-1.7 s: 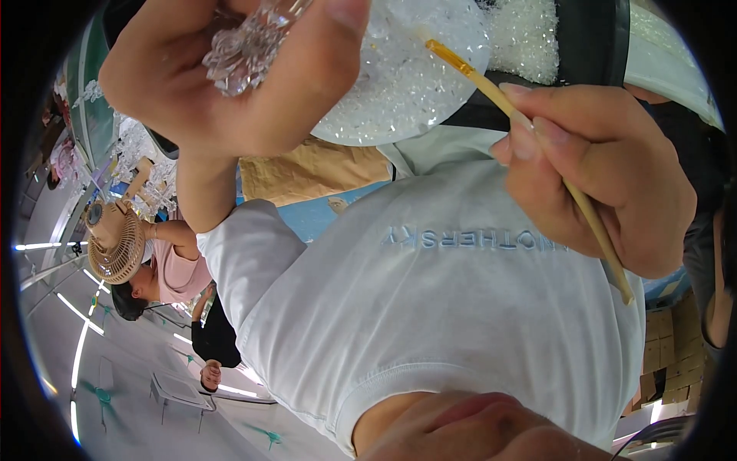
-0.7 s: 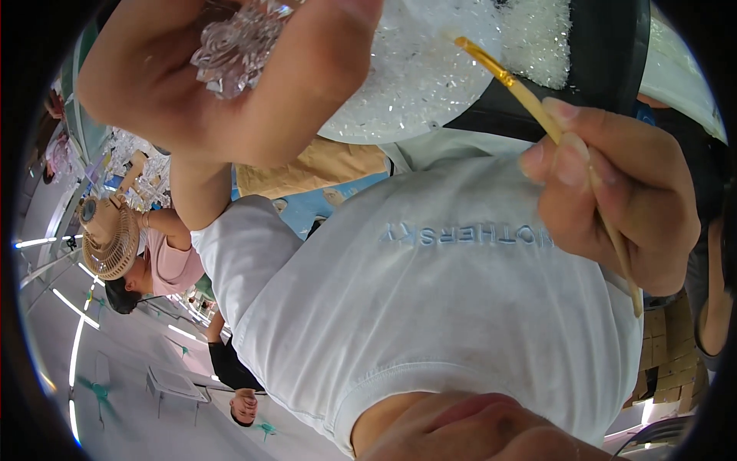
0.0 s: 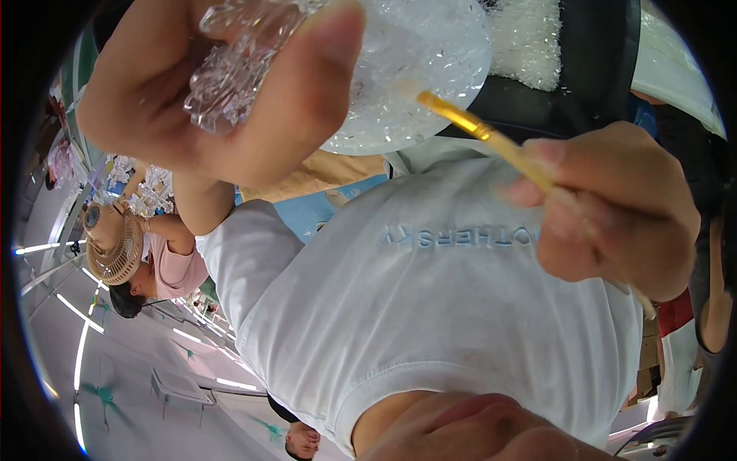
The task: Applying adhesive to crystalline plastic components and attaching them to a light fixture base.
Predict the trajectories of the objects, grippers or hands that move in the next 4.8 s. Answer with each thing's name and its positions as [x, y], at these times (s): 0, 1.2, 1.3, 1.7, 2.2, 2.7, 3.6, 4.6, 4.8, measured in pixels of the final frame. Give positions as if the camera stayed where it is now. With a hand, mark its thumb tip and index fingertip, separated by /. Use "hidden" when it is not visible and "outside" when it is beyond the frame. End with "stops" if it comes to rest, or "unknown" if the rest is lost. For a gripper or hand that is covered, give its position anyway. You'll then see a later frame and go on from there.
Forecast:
wooden paintbrush with gold ferrule: [539, 179] [538, 132] [542, 127] [570, 135] [558, 140] [596, 145] [468, 170] [447, 207] [484, 188]
clear crystal ornament on round white base: [374, 63] [358, 60] [362, 60] [358, 61] [356, 56] [354, 53] [268, 126] [232, 157] [269, 146]
left hand: [267, 52]/[194, 23] [284, 64]/[205, 44] [287, 70]/[221, 41] [306, 120]/[271, 49] [321, 150]/[253, 66] [316, 163]/[232, 99] [235, 207]/[191, 168] [203, 260]/[131, 214] [211, 252]/[150, 207]
right hand: [636, 209]/[660, 227] [512, 100]/[538, 110] [513, 89]/[536, 99] [525, 87]/[547, 100] [522, 85]/[542, 105] [561, 107]/[589, 121] [452, 149]/[424, 160] [413, 257]/[458, 206] [453, 256]/[509, 216]

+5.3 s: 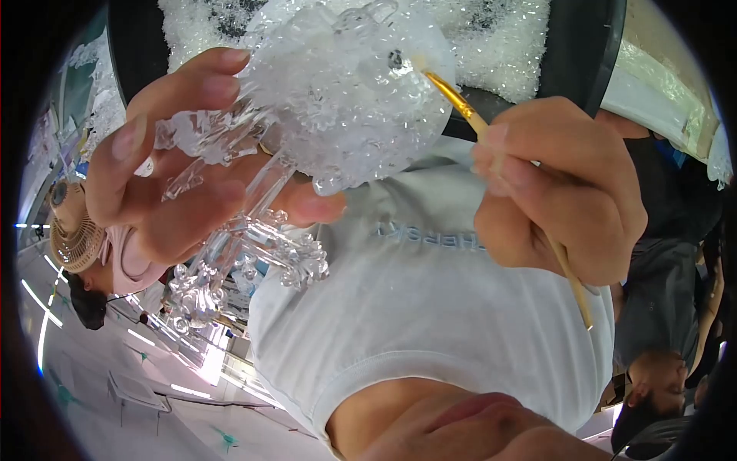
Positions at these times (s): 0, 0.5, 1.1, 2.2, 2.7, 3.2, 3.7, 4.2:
wooden paintbrush with gold ferrule: [518, 182] [515, 149] [502, 150] [524, 147] [558, 102] [557, 95] [575, 102] [581, 105]
clear crystal ornament on round white base: [334, 109] [335, 95] [335, 102] [347, 107] [341, 102] [342, 117] [359, 138] [359, 118]
left hand: [278, 159]/[207, 174] [316, 172]/[225, 181] [304, 188]/[213, 221] [309, 187]/[222, 222] [335, 193]/[257, 210] [376, 216]/[243, 285] [367, 291]/[273, 260] [387, 229]/[228, 255]
right hand: [500, 157]/[521, 161] [505, 143]/[511, 134] [486, 148]/[509, 128] [512, 152]/[528, 139] [484, 124]/[458, 89] [467, 137]/[441, 78] [471, 154]/[455, 73] [481, 177]/[457, 77]

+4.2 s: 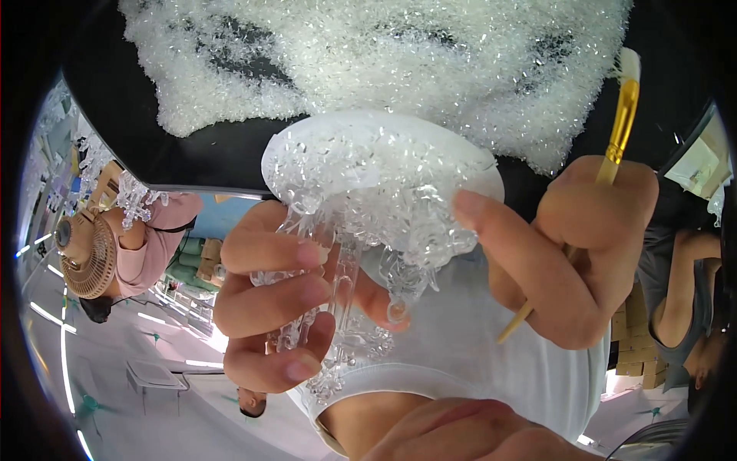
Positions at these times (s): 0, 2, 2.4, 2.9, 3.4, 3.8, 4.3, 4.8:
wooden paintbrush with gold ferrule: [587, 213] [526, 257] [554, 267] [589, 233] [637, 250] [523, 170] [722, 187] hidden
clear crystal ornament on round white base: [374, 207] [350, 149] [353, 152] [362, 146] [360, 133] [350, 121] [385, 53] [682, 91]
left hand: [406, 310]/[299, 361] [354, 262]/[309, 307] [344, 269]/[301, 313] [379, 273]/[329, 304] [399, 276]/[264, 311] [332, 308]/[219, 298] [248, 238]/[203, 380] unknown
right hand: [483, 249]/[474, 192] [385, 225]/[330, 211] [483, 217]/[478, 209] [597, 216]/[615, 218] [574, 200]/[592, 180] [421, 129]/[414, 115] unknown

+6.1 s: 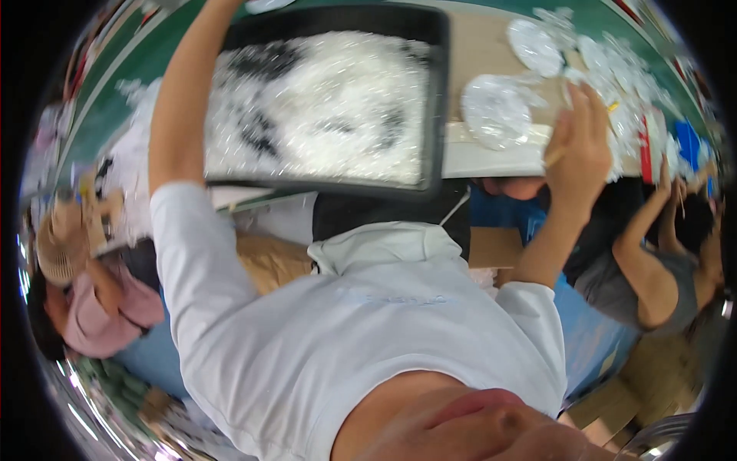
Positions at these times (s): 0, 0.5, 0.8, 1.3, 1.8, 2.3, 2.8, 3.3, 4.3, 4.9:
wooden paintbrush with gold ferrule: [576, 136] [416, 70] [414, 57] [408, 27] [348, 33] [333, 104] [379, 66] [346, 137] [389, 69] [321, 46]
clear crystal ornament on round white base: [267, 5] [251, 35] [240, 61] [220, 120] [220, 108] [241, 90] [244, 84] [245, 88] [277, 71] [268, 69]
left hand: outside outside outside [191, 93]/[202, 84] [196, 108]/[186, 96] [194, 76]/[199, 48] [208, 67]/[226, 45] [201, 68]/[216, 44] [220, 77]/[226, 70] [192, 42]/[215, 26]
right hand: [556, 99]/[555, 70] [419, 48]/[377, 33] [417, 46]/[386, 33] [404, 80]/[402, 78] [319, 96]/[318, 86] [355, 96]/[349, 104] [363, 90]/[358, 87] [360, 119]/[340, 121] [302, 51]/[321, 62] [330, 54]/[340, 38]

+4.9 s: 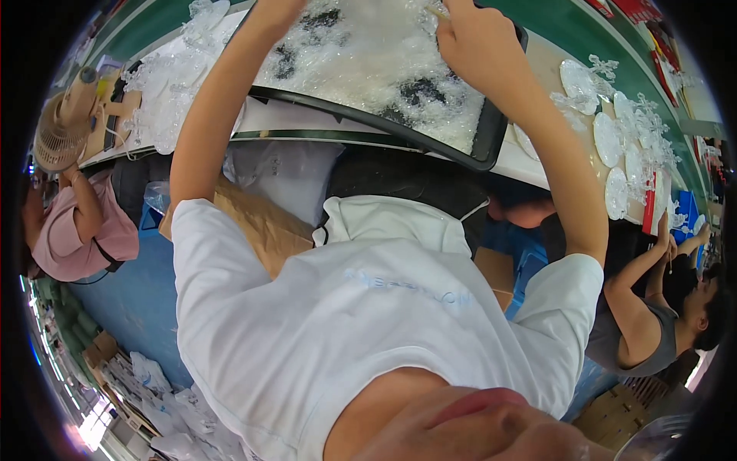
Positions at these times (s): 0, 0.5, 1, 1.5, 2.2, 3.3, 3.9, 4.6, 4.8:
wooden paintbrush with gold ferrule: [440, 15] [424, 36] [427, 26] [518, 89] hidden [513, 70] [508, 67] [511, 61] [505, 61]
clear crystal ornament on round white base: [374, 16] [373, 17] [367, 17] [360, 6] [422, 39] [421, 20] stops
right hand: [444, 25]/[457, 17] [443, 38]/[448, 30] [440, 25]/[446, 16] [432, 22]/[437, 9] outside [500, 72]/[510, 64] [487, 78]/[504, 65] [493, 63]/[509, 56] [488, 57]/[503, 50]

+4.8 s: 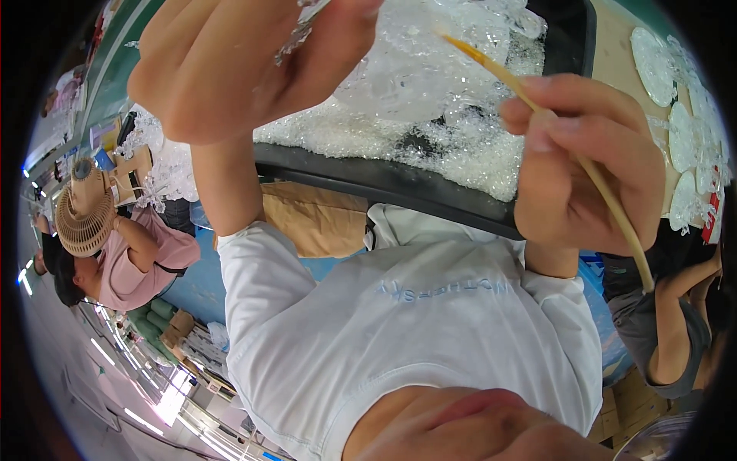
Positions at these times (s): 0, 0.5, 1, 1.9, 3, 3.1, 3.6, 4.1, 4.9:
wooden paintbrush with gold ferrule: [564, 136] [594, 153] [617, 161] [576, 169] [584, 159] [555, 166] [502, 173] [513, 178] [466, 156]
clear crystal ornament on round white base: [412, 52] [390, 51] [377, 32] [363, 42] [405, 55] [401, 62] [388, 69] [390, 62] [407, 63]
left hand: outside outside outside outside outside outside outside/[270, 15] outside/[270, 1] outside
right hand: [536, 118]/[564, 109] [578, 147]/[604, 142] [601, 174]/[635, 168] [556, 191]/[583, 169] [592, 180]/[628, 179] [554, 179]/[598, 175] [499, 168]/[519, 171] [497, 182]/[530, 184] [440, 138]/[448, 144]

